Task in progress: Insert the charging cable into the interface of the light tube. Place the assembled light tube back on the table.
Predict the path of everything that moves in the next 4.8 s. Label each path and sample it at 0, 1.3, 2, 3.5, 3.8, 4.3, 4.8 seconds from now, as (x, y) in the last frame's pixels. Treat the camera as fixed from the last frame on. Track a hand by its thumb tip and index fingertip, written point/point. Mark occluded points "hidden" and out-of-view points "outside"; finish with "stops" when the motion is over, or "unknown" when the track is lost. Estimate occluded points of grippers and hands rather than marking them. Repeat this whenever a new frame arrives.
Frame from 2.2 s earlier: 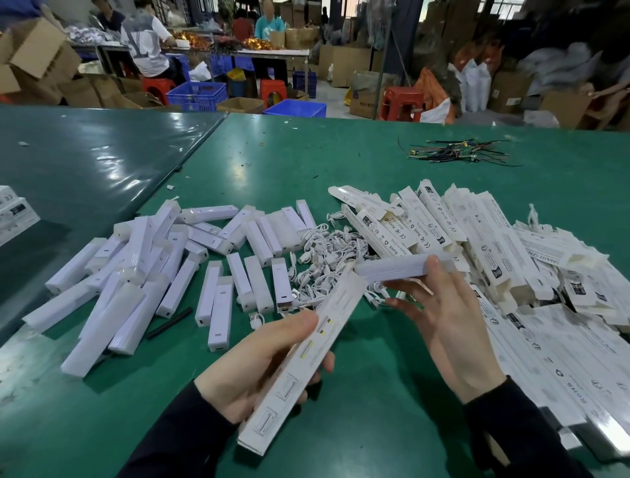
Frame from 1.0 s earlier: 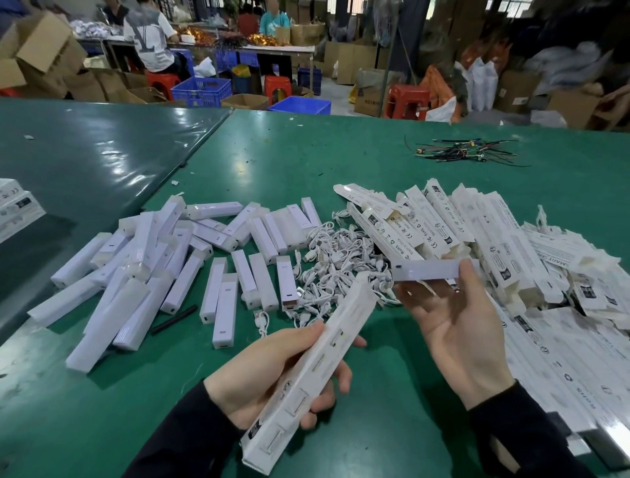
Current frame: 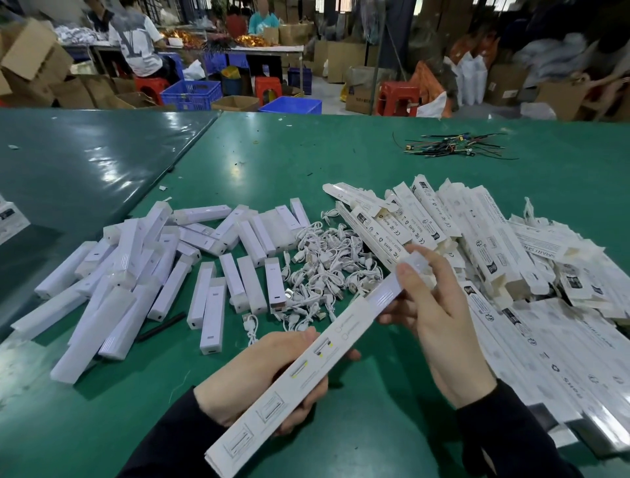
long white packaging box: (292, 386) (270, 353) (270, 360) (263, 377) (279, 396) (280, 396) (287, 392)
coiled white charging cable: hidden (323, 309) (307, 333) (321, 341) (359, 289) (345, 311) hidden
left hand: (317, 324)/(334, 359) (310, 332)/(295, 296) (315, 346)/(300, 309) (316, 347)/(313, 319) (338, 346)/(355, 345) (323, 320)/(355, 360) (311, 296)/(363, 346)
right hand: (404, 269)/(400, 249) (341, 311)/(339, 320) (315, 357)/(312, 319) (318, 354)/(313, 316) (364, 296)/(363, 267) (346, 323)/(349, 303) (323, 330)/(315, 315)

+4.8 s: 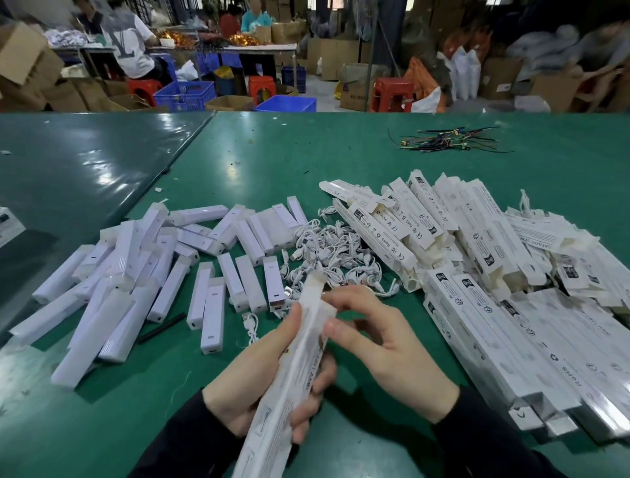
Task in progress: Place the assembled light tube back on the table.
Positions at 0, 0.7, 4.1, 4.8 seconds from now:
long white packaging box: (287, 389) (290, 389) (451, 350) hidden
left hand: (309, 293)/(362, 342) (317, 325)/(314, 374) (190, 285)/(202, 270) (247, 288)/(257, 280)
right hand: (322, 326)/(314, 311) (334, 300)/(314, 301) (417, 319)/(424, 288) (406, 314)/(408, 293)

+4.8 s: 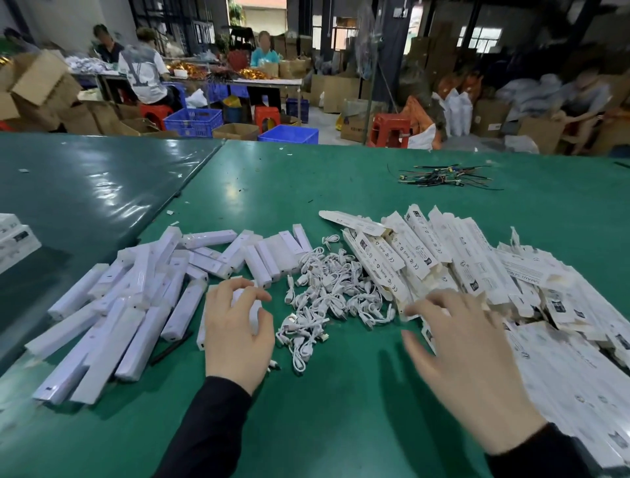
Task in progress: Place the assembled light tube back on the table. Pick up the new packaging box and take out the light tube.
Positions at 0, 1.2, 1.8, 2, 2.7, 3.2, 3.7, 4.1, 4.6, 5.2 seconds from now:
long white packaging box: hidden (344, 253) (288, 320) (289, 319) (310, 378) (321, 377) (322, 389) (319, 396) (319, 403) (313, 406)
left hand: (256, 313)/(267, 305) (311, 308)/(299, 282) (293, 298)/(300, 288) (265, 277)/(298, 270) (338, 315)/(350, 335) (345, 316)/(332, 310) (343, 330)/(338, 287) (351, 337)/(343, 321) (353, 341)/(334, 320) (353, 350)/(338, 322)
right hand: (406, 342)/(409, 322) (382, 294)/(383, 271) (302, 349)/(291, 345) (305, 342)/(285, 344) (340, 314)/(325, 305) (349, 305)/(352, 285) (346, 309)/(337, 296) (362, 293)/(344, 296) (344, 312)/(334, 306) (340, 324)/(334, 324)

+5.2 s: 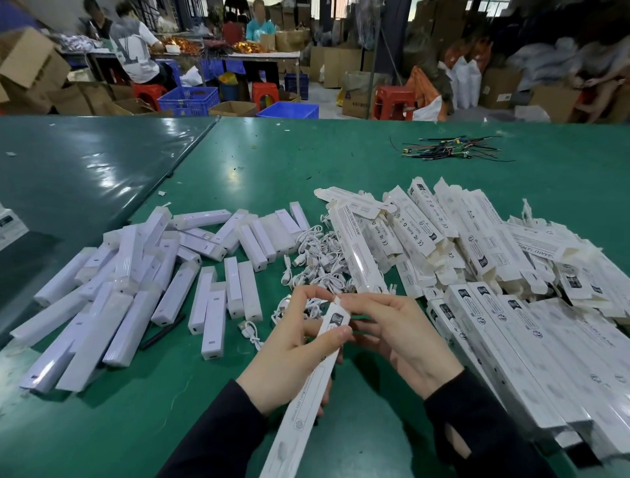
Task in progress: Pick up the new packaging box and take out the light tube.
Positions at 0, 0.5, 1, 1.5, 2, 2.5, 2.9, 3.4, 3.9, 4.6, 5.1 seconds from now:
long white packaging box: (308, 389) (299, 387) (318, 276) (209, 252) (107, 264) (251, 270) (273, 302) (282, 307) (289, 316) (289, 321) (276, 321)
white light tube: (214, 321) (214, 321) (214, 321) (205, 322) (198, 322) (349, 281) (356, 279) (381, 280) (380, 286) hidden hidden
left hand: (350, 331)/(335, 302) (334, 311)/(327, 276) (268, 278)/(246, 257) (218, 260)/(195, 240) (133, 255)/(91, 247) (268, 281)/(249, 245) (292, 306)/(302, 252) (300, 315)/(319, 266) (310, 322)/(327, 271) (322, 324)/(331, 281) (313, 312)/(312, 271)
right hand: (337, 304)/(331, 304) (333, 289)/(313, 288) (352, 292)/(347, 283) (290, 330)/(271, 310) (214, 351)/(221, 340) (350, 295)/(337, 265) (346, 285)/(371, 243) (393, 261)/(393, 263) (390, 263)/(390, 266) (357, 279)/(336, 283) (343, 288)/(319, 309)

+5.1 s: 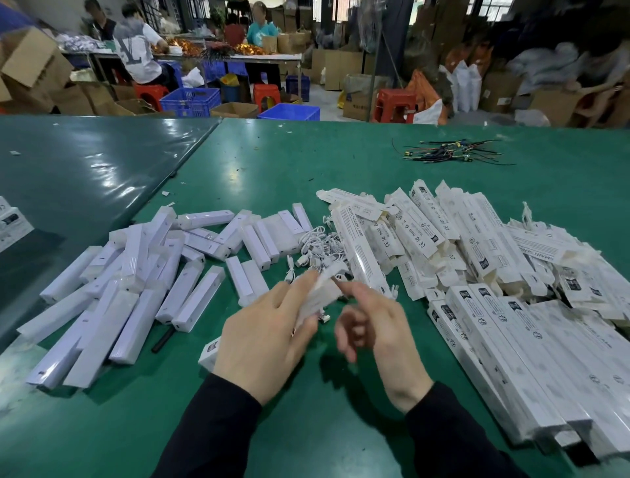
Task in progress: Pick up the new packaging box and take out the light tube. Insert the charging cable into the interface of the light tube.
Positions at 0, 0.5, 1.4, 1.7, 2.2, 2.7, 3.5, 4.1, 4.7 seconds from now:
long white packaging box: (281, 320) (270, 307) (294, 328) (295, 315) (290, 307) (279, 318) (283, 338) (311, 364) (322, 386)
coiled white charging cable: hidden (307, 339) (352, 287) (342, 314) (327, 316) (347, 284) hidden hidden hidden
left hand: (317, 312)/(316, 271) (291, 305)/(286, 266) (323, 325)/(322, 322) (340, 322)/(321, 322) (321, 319)/(314, 306) (299, 313)/(298, 308) (316, 333)/(311, 326) (329, 325)/(325, 262) (354, 342)/(351, 306)
right hand: (347, 288)/(324, 309) (306, 340)/(313, 324) (337, 304)/(340, 292) (337, 279)/(299, 311) (328, 309)/(312, 306) (358, 289)/(349, 266) (322, 317)/(315, 319) (341, 293)/(335, 277) (361, 279)/(341, 278)

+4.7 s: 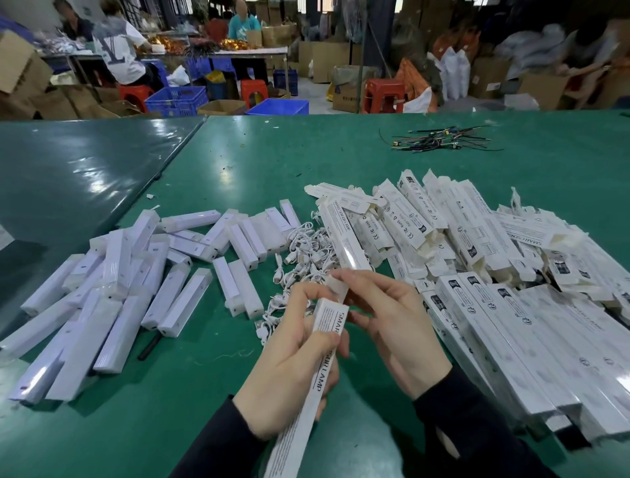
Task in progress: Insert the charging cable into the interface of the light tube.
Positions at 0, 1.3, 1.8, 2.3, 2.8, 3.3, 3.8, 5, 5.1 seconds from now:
long white packaging box: (346, 242) (346, 242) (346, 242) (346, 242) (300, 226) (249, 301) (270, 302) (306, 357) (306, 358)

